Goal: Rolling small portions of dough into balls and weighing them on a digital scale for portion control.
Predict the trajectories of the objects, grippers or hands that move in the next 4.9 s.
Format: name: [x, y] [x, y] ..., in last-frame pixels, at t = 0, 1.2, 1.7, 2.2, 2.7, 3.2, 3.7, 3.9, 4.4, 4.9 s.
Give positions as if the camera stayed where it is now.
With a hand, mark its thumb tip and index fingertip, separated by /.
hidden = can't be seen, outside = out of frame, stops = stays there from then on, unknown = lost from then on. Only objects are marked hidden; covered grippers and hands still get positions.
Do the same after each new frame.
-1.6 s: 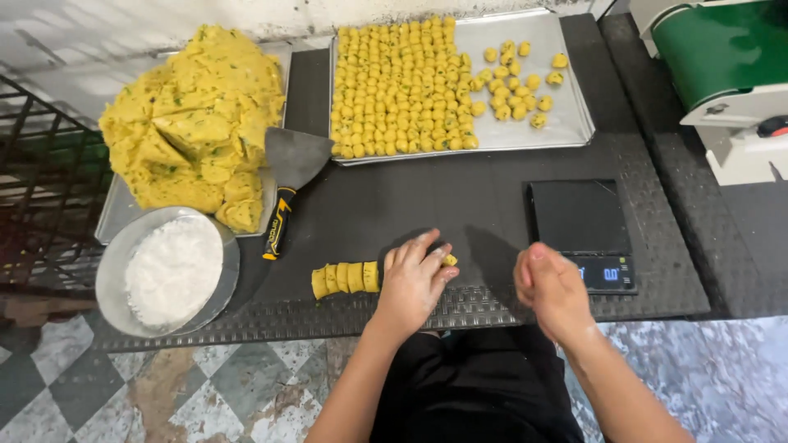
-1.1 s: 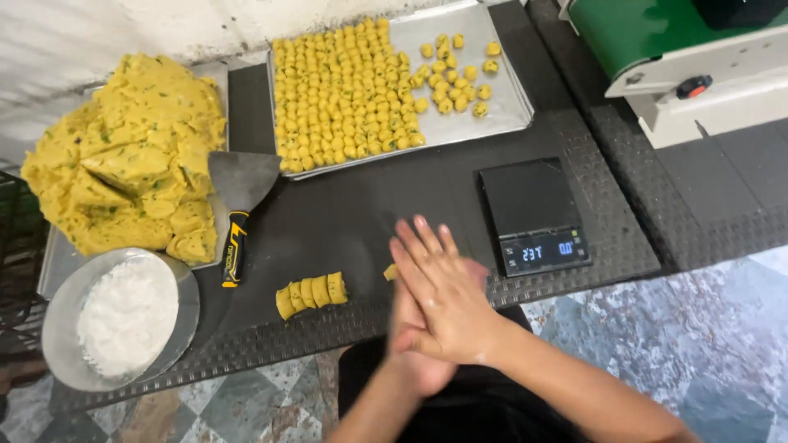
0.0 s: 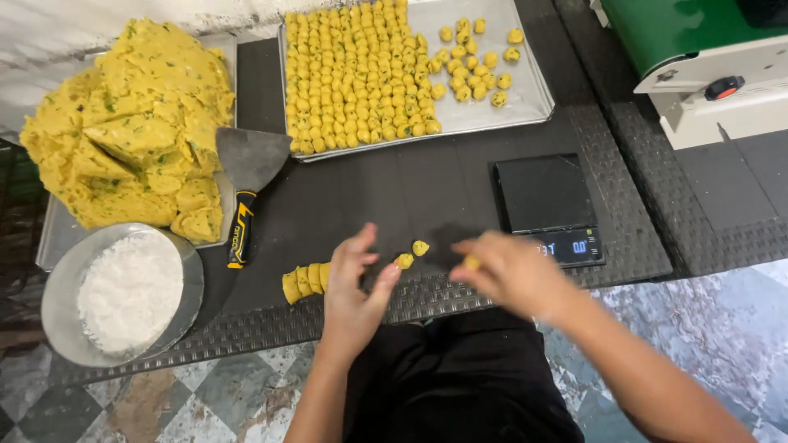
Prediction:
small yellow dough ball: [472, 262] hidden [551, 204] [550, 199] [549, 195] [549, 191] [516, 223] [502, 236] [430, 268] [497, 264]
small yellow dough lump: [404, 261] [421, 246] [425, 267] [402, 269] [378, 270] hidden hidden hidden hidden hidden
yellow dough slice: [344, 276] [344, 276] [344, 276] [344, 276] [344, 276] [344, 276] [344, 276] [359, 278] [415, 276] [446, 293]
left hand: [398, 272]/[370, 227] [432, 267]/[433, 244] [437, 268]/[423, 263] [453, 279]/[448, 270] [368, 255]/[380, 261] [349, 263]/[360, 262] [360, 288]/[349, 267] [361, 289]/[363, 249] [421, 287]/[415, 267] [467, 294]/[463, 283]
right hand: [453, 278]/[453, 251] [570, 186]/[552, 195] [548, 211]/[543, 195] [451, 287]/[451, 266] [549, 213]/[532, 215] [602, 176]/[594, 154] [528, 208]/[514, 189] [486, 246]/[479, 236] [421, 293]/[414, 254] [486, 281]/[481, 266]

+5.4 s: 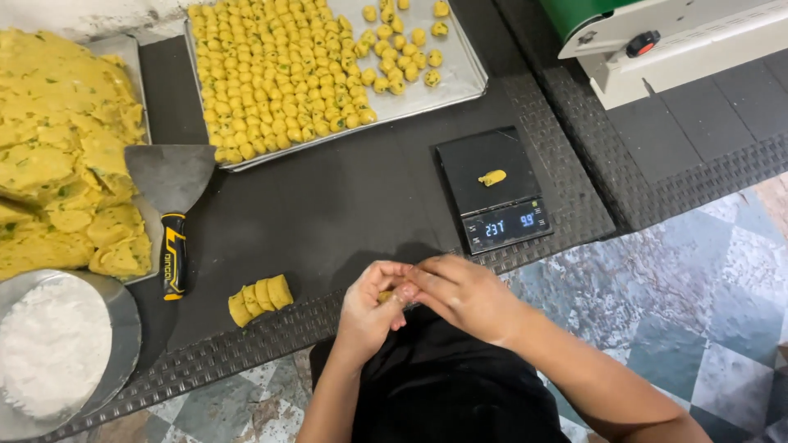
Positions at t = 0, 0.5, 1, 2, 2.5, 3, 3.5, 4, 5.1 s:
small yellow dough ball: [492, 177] [492, 177] [492, 177] [492, 177] [492, 177] [492, 177] [492, 177] [492, 177] [449, 209]
yellow dough slice: [385, 295] [371, 291] [370, 280] [363, 295] [363, 275] [351, 277] hidden hidden hidden
left hand: [412, 285]/[410, 270] [398, 276]/[398, 270] [365, 264]/[377, 264] [396, 293]/[397, 285] [376, 271]/[378, 268] [364, 265]/[364, 269] [414, 271]/[392, 232] [360, 262]/[353, 240] [410, 164]/[423, 145]
right hand: [411, 294]/[407, 273] [427, 270]/[429, 262] [516, 187]/[505, 161] [402, 298]/[391, 284] [465, 253]/[456, 242] [507, 176]/[515, 146] [546, 148]/[521, 152] [361, 350]/[344, 248] [454, 209]/[458, 193]

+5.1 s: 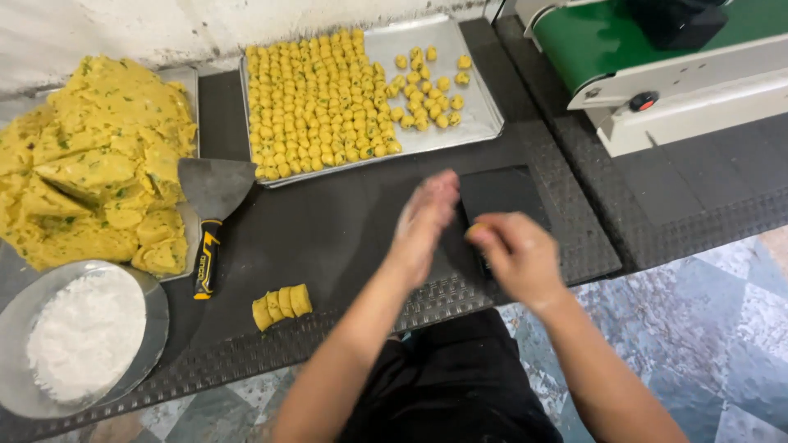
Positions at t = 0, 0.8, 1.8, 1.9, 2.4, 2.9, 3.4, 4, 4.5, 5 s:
small yellow dough ball: [472, 230] hidden [400, 274] [404, 272] [424, 265] [423, 283] [477, 238] [505, 207] [500, 209] [498, 216]
yellow dough slice: [300, 299] [300, 299] [300, 299] [300, 299] [321, 299] [401, 295] [372, 265] [381, 264] stops
left hand: [437, 190]/[448, 175] [330, 250]/[406, 234] [410, 287]/[398, 269] [414, 288]/[402, 269] [330, 309]/[323, 290] [412, 305]/[402, 282] [391, 273]/[376, 257] [400, 283]/[391, 266] [396, 279]/[390, 268] [442, 267]/[433, 253]
right hand: [473, 234]/[477, 221] [370, 370]/[333, 302] [415, 241]/[415, 229] [396, 290]/[397, 271] [413, 282]/[407, 267] [411, 289]/[403, 274] [459, 246]/[459, 237] [565, 185]/[532, 183] [509, 216]/[498, 201] [434, 269]/[427, 250]

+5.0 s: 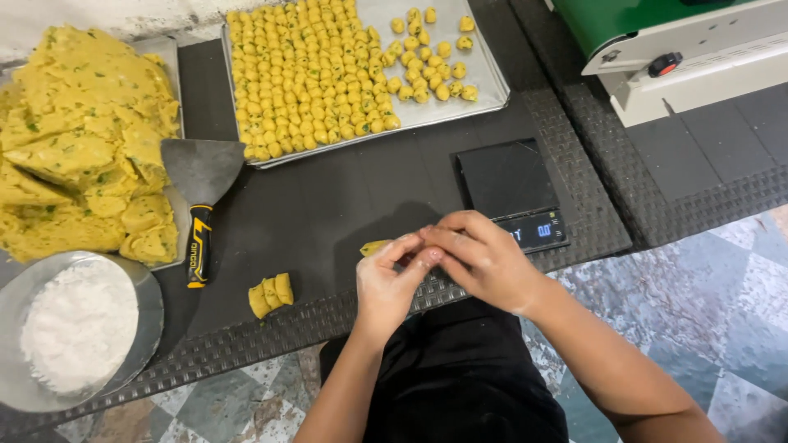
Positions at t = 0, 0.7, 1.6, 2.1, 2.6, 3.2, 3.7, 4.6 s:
small yellow dough ball: [501, 197] [498, 209] [509, 175] hidden hidden [422, 242] [455, 220] [508, 184]
left hand: [442, 253]/[431, 238] [359, 239]/[359, 233] [394, 261]/[379, 254] [385, 258]/[432, 229] [369, 248]/[435, 229] [425, 262]/[409, 237] [431, 264]/[422, 254] [393, 260]/[385, 244]
right hand: [433, 255]/[425, 235] [492, 211]/[475, 198] [502, 190]/[503, 168] [382, 256]/[387, 215] [354, 382]/[312, 310] [420, 255]/[419, 236] [422, 263]/[421, 248] [555, 162]/[552, 145]

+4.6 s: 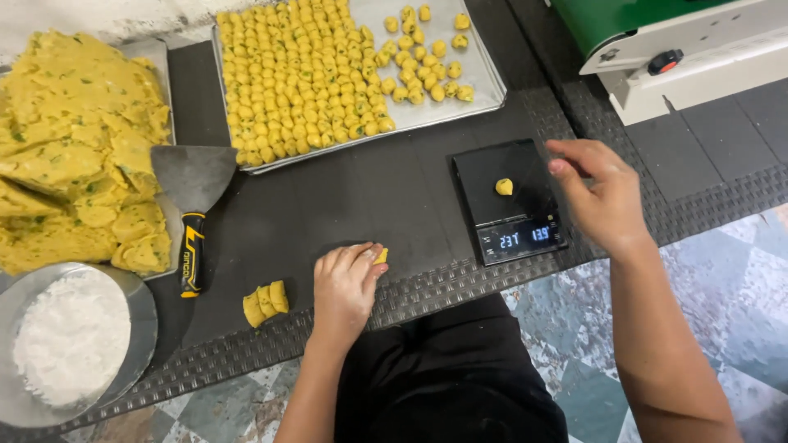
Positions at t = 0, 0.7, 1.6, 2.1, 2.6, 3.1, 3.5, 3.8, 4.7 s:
small yellow dough ball: [504, 187] hidden [409, 259] [470, 216] [508, 164] [508, 164] [508, 164] [502, 159] [509, 162]
yellow dough slice: [379, 255] [332, 283] [395, 278] [368, 282] [406, 288] [397, 278] [380, 271] [371, 267] [414, 293]
left hand: [388, 266]/[379, 250] [298, 273]/[338, 264] [418, 296]/[397, 258] [383, 283]/[377, 272] [420, 304]/[409, 281] [400, 286]/[396, 277] [371, 263]/[379, 257] [380, 269]/[384, 251] [409, 291]/[415, 287]
right hand: [551, 164]/[548, 146] [477, 192]/[475, 182] [400, 270]/[393, 263] [461, 227]/[462, 216] [416, 300]/[410, 276] [446, 270]/[445, 263] [568, 170]/[551, 155] [500, 166]/[502, 155] [419, 297]/[414, 291]

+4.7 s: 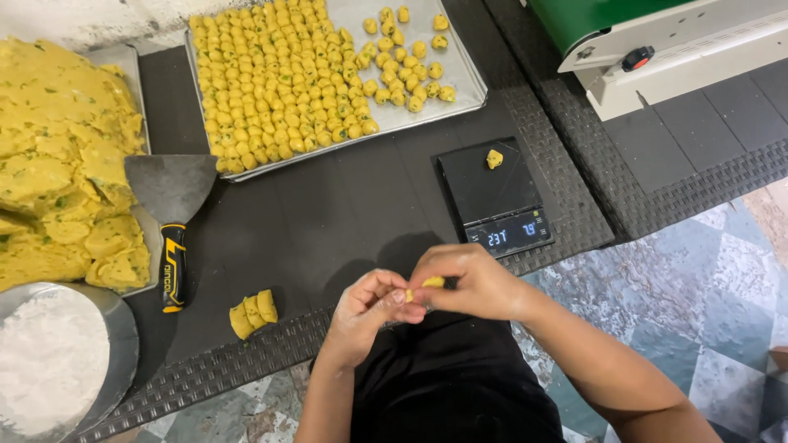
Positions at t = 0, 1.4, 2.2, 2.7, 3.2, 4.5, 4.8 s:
small yellow dough ball: [494, 159] [494, 159] [494, 159] [494, 159] [494, 159] hidden [462, 202]
yellow dough slice: [408, 295] hidden hidden [377, 283] hidden [387, 282] [389, 282]
left hand: [402, 293]/[408, 289] [375, 279]/[383, 274] [378, 283]/[387, 281] [384, 284]/[387, 272] [405, 290]/[403, 283] [384, 284]/[390, 278] [382, 278]/[387, 280]
right hand: [413, 299]/[407, 293] [435, 231]/[413, 240] [504, 171]/[507, 132] [537, 152]/[529, 129] [415, 293]/[403, 286] [482, 164]/[484, 159] [446, 215]/[465, 203]

